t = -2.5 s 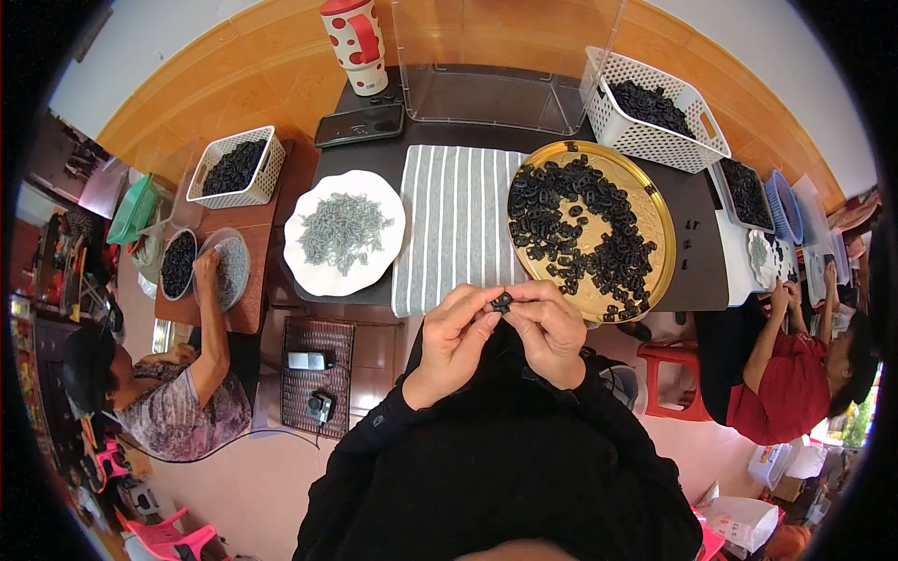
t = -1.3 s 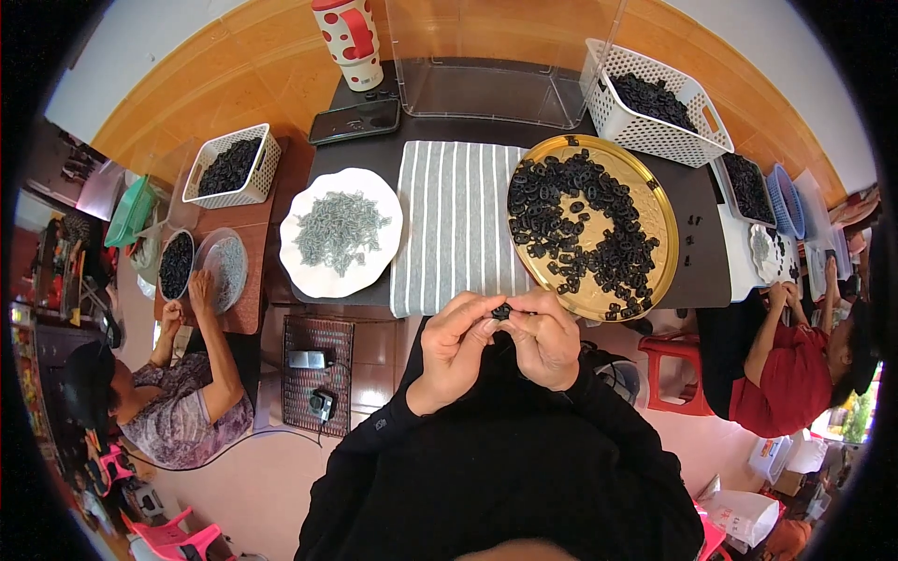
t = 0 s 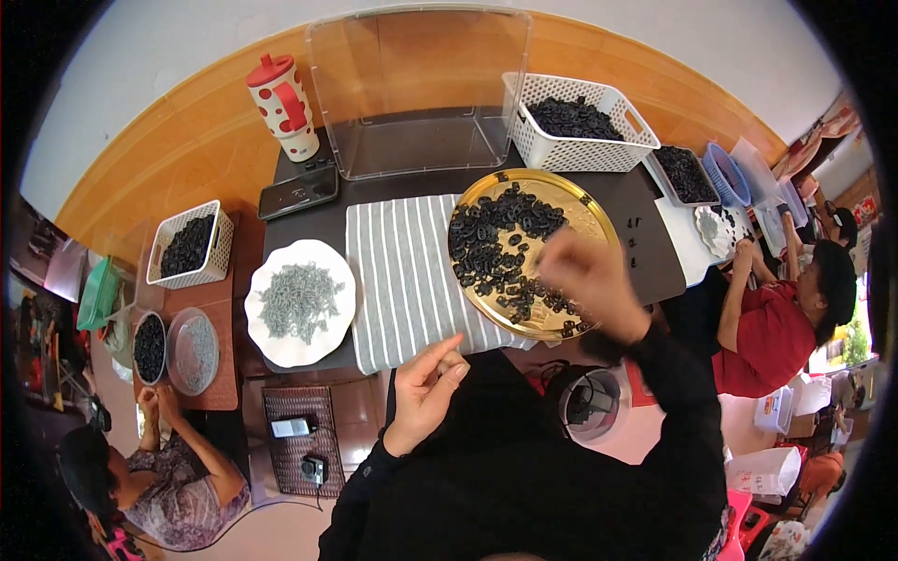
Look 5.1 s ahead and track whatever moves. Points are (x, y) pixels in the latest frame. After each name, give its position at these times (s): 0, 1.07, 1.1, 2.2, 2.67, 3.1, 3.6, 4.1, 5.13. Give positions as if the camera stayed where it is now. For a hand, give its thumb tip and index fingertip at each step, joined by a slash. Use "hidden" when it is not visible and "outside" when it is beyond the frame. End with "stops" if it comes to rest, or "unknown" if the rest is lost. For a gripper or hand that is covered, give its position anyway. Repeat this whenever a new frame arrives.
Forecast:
black oval plastic shell: hidden hidden hidden (468, 327) (448, 320) (449, 316) stops
left hand: (462, 369)/(459, 333) (464, 358)/(467, 339) (466, 356)/(469, 337) (466, 338)/(466, 321) (445, 328)/(446, 314) (441, 324)/(446, 311) (442, 323)/(442, 307) (493, 327)/(495, 310) (531, 313)/(533, 314)
right hand: (547, 262)/(550, 258) (526, 262)/(528, 252) (526, 266)/(528, 256) (593, 315)/(594, 309) (570, 322)/(572, 318) (561, 324)/(568, 318) (560, 321)/(562, 317) (557, 315)/(552, 302) (542, 316)/(553, 303)

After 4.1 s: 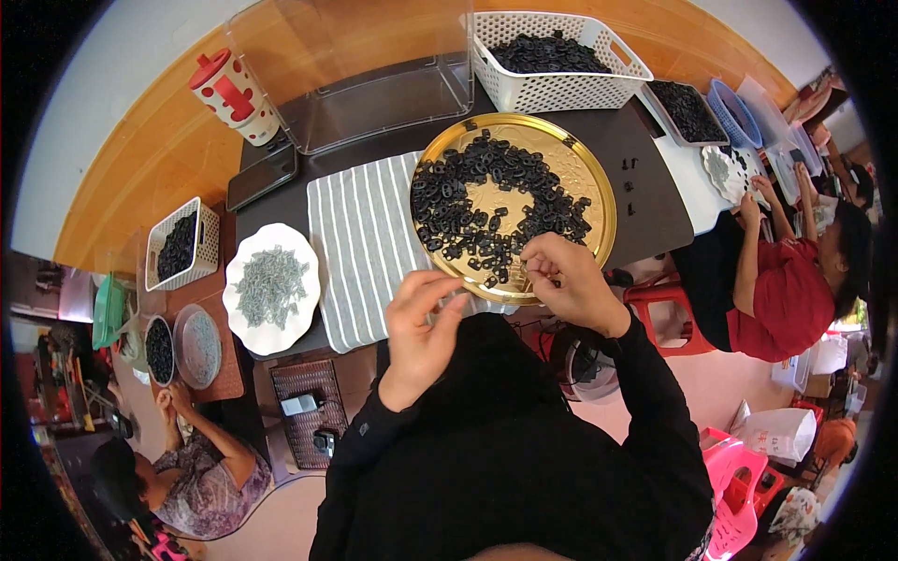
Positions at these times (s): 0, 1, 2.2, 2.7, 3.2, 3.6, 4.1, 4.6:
small black plastic insert: hidden hidden hidden hidden (499, 271) (460, 279) (455, 294) (433, 291)
left hand: (461, 296)/(461, 278) (504, 277)/(507, 278) (488, 263)/(491, 263) (496, 279)/(501, 267) (491, 275)/(499, 263) (450, 282)/(462, 261) (449, 297)/(460, 289) (387, 278)/(391, 274)
right hand: (537, 276)/(529, 263) (517, 279)/(528, 264) (542, 275)/(541, 269) (539, 274)/(538, 264) (522, 278)/(524, 265) (474, 295)/(474, 284) (464, 294)/(462, 284) (473, 298)/(472, 287)

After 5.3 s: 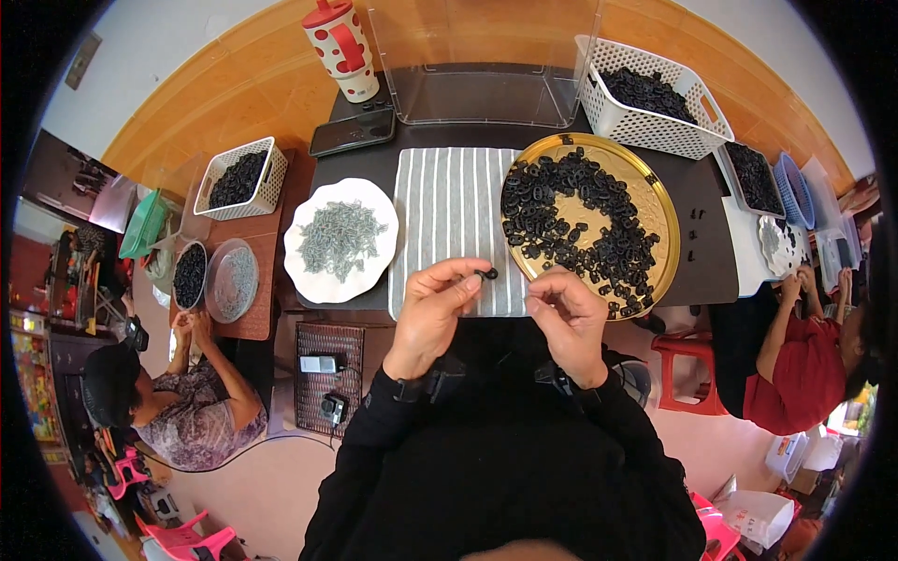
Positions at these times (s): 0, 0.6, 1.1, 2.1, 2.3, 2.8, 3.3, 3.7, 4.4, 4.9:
small black plastic insert: (478, 272) (498, 303) (499, 307) (502, 309) (504, 309) (504, 310) (501, 307) (502, 307) (503, 310) (468, 296)
left hand: (478, 282)/(486, 263) (491, 303)/(501, 288) (490, 307)/(503, 294) unknown
right hand: (530, 301)/(532, 290) (511, 303)/(510, 284) (508, 302)/(507, 286) (516, 307)/(525, 304) (514, 308)/(526, 307) (511, 312)/(515, 312) (512, 304)/(519, 292) (515, 301)/(520, 286) (511, 305)/(517, 303) (510, 283)/(506, 264)

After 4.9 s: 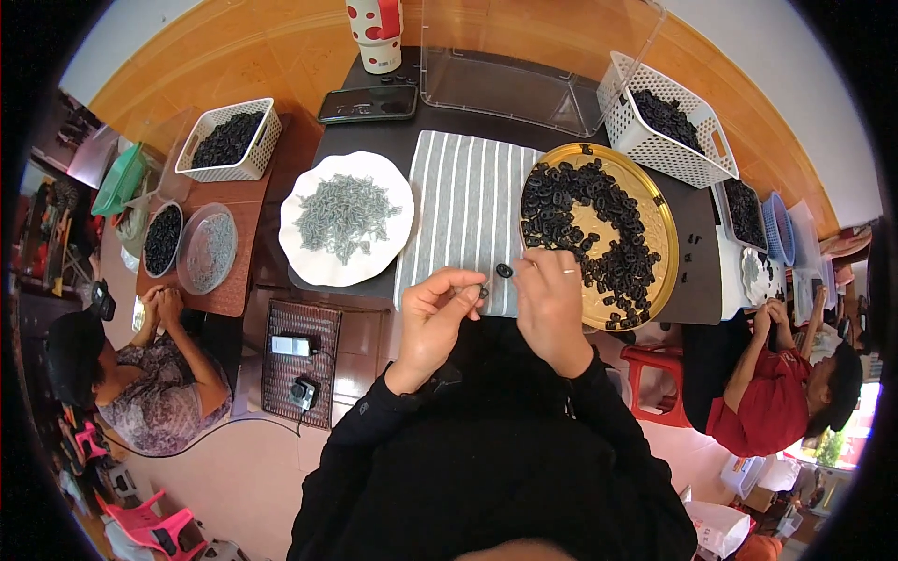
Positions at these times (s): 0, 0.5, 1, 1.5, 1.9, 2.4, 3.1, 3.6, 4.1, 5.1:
black oval plastic shell: (504, 271) (502, 278) (504, 286) (496, 280) (490, 275) (493, 289) (492, 290) (491, 293) (496, 297) (496, 301)
small black plastic insert: (483, 293) (483, 300) (498, 303) (463, 294) (465, 298) (485, 303) (487, 301) (489, 304) (496, 304) (498, 310)
left hand: (475, 289)/(485, 277) (475, 301)/(481, 273) (484, 310)/(493, 279) (457, 295)/(463, 272) (457, 300)/(464, 275) (476, 306)/(484, 279) (478, 306)/(486, 281) (481, 302)/(484, 277) (486, 307)/(489, 281) (489, 314)/(492, 289)
right hand: (524, 285)/(523, 265) (512, 287)/(509, 275) (512, 287)/(505, 280) (492, 291)/(485, 276) (495, 282)/(493, 263) (502, 284)/(502, 272) (501, 287)/(502, 279) (500, 297)/(501, 284) (496, 313)/(499, 286) (505, 303)/(503, 296)

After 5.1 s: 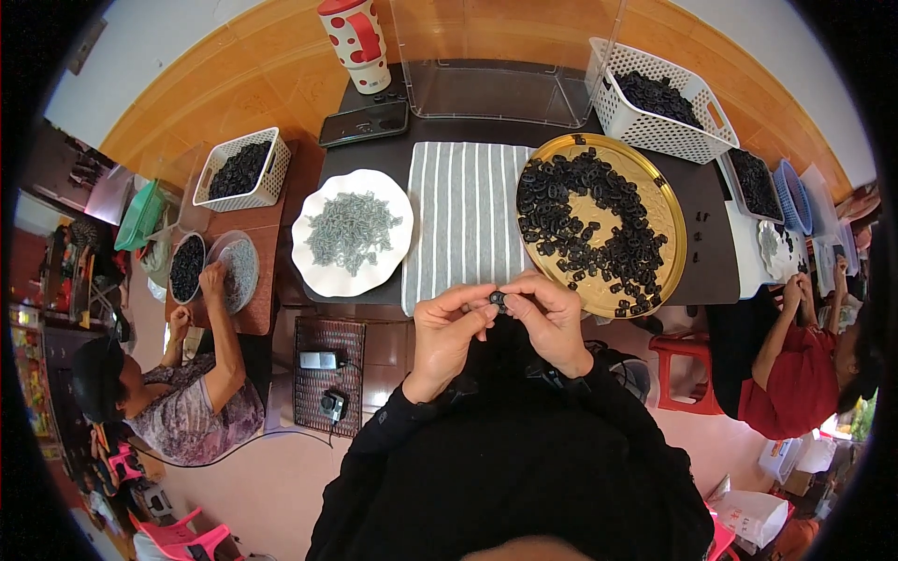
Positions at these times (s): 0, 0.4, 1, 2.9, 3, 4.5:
black oval plastic shell: (497, 297) (498, 295) (512, 316) hidden hidden hidden
small black plastic insert: (501, 306) (499, 302) (512, 320) hidden hidden hidden
black oval plastic shell: hidden hidden hidden (576, 275) (574, 277) (519, 282)
left hand: (492, 311)/(493, 286) (491, 306)/(492, 282) (506, 326)/(508, 304) (552, 304)/(557, 275) (556, 303)/(560, 272) (512, 278)/(521, 268)
right hand: (508, 299)/(504, 292) (502, 308)/(501, 288) (513, 323)/(521, 303) (586, 282)/(585, 268) (587, 283)/(586, 270) (612, 283)/(611, 277)

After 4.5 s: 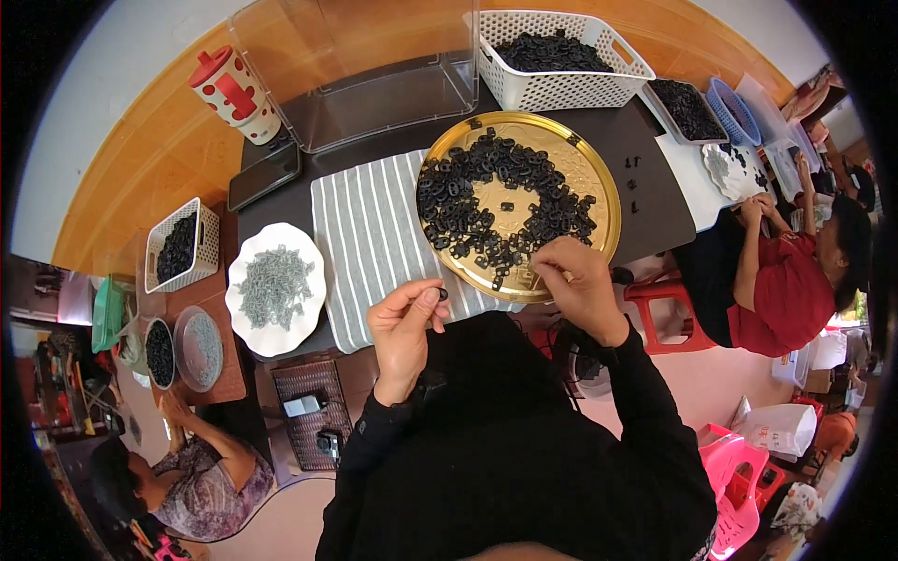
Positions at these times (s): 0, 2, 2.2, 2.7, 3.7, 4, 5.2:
black oval plastic shell: (442, 293) (417, 279) stops
small black plastic insert: hidden hidden hidden (473, 276) (466, 297) (468, 298) (432, 313)
left hand: (432, 292)/(440, 279) (488, 281)/(492, 273) (495, 274)/(497, 263) (466, 281)/(473, 265) (463, 297)/(466, 289) (461, 295)/(464, 287) (430, 320)/(435, 301)
right hand: (542, 266)/(539, 260) (531, 264)/(528, 247) (537, 263)/(534, 248) (498, 267)/(499, 257) (475, 283)/(473, 275) (477, 285)/(475, 279) (465, 300)/(454, 289)

